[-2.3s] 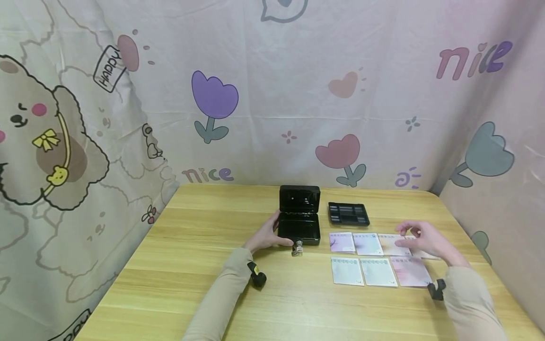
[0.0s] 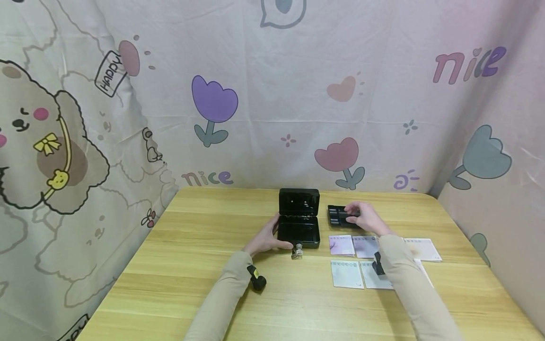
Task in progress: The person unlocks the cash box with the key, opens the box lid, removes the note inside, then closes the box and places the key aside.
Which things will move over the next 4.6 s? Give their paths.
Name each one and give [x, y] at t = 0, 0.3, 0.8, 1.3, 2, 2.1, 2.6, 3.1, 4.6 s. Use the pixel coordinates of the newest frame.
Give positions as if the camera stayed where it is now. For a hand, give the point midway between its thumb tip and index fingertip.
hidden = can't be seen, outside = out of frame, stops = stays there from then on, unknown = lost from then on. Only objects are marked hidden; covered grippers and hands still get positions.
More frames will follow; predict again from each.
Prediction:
black plastic coin tray: [347, 217] [347, 217] [348, 217] [348, 217] [347, 215] [347, 215] [342, 218] [333, 224] [299, 229]
right hand: [342, 216] [342, 217] [341, 220] [344, 221] [343, 220] [343, 220] [340, 223] [332, 229] [298, 230]

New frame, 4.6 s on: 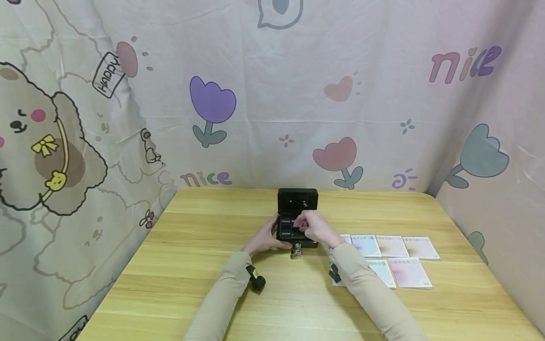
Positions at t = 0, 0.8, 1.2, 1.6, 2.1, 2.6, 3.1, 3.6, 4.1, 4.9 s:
left hand: [284, 230] [284, 229] [283, 228] [281, 229] [279, 227] [273, 203] [268, 203] [265, 207] [265, 213] [268, 219]
right hand: [296, 230] [295, 231] [292, 232] [300, 212] [318, 204] [318, 202] [319, 205] [322, 210] [322, 216] [318, 221]

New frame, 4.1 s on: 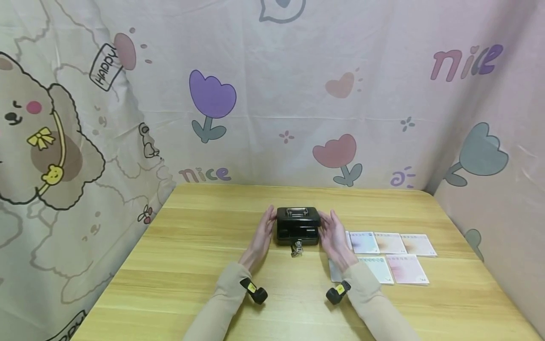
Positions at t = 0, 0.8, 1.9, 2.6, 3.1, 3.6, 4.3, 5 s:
left hand: [264, 210] [268, 216] [276, 222] stops
right hand: [321, 213] [317, 218] [311, 239] [298, 251] [291, 251] stops

